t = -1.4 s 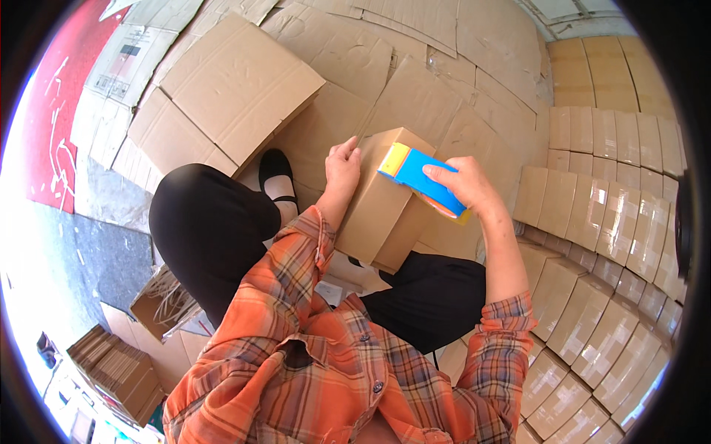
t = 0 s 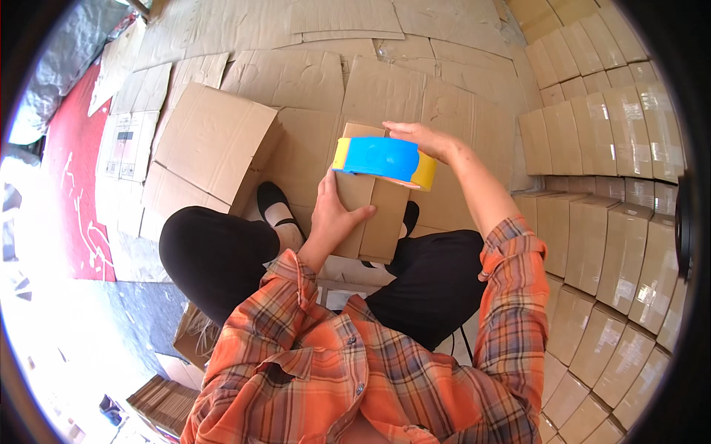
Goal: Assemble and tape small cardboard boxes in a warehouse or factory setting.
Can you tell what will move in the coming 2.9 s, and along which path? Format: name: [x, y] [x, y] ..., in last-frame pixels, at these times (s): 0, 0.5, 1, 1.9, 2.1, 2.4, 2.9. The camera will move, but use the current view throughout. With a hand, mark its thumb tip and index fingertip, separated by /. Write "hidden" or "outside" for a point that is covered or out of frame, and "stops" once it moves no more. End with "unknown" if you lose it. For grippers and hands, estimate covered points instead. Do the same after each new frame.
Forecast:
blue and yellow tape dispenser: [383, 161] [380, 172] [379, 165] [379, 165] [379, 164] [413, 170] [483, 195]
left hand: [369, 210]/[330, 167] [367, 215]/[330, 171] [370, 204]/[330, 170] [369, 192]/[332, 177] stops
right hand: [387, 132]/[380, 123] [397, 155]/[381, 133] [390, 146]/[377, 128] [355, 158]/[375, 159] [362, 161]/[380, 158] [405, 164]/[425, 171] [489, 196]/[492, 200]

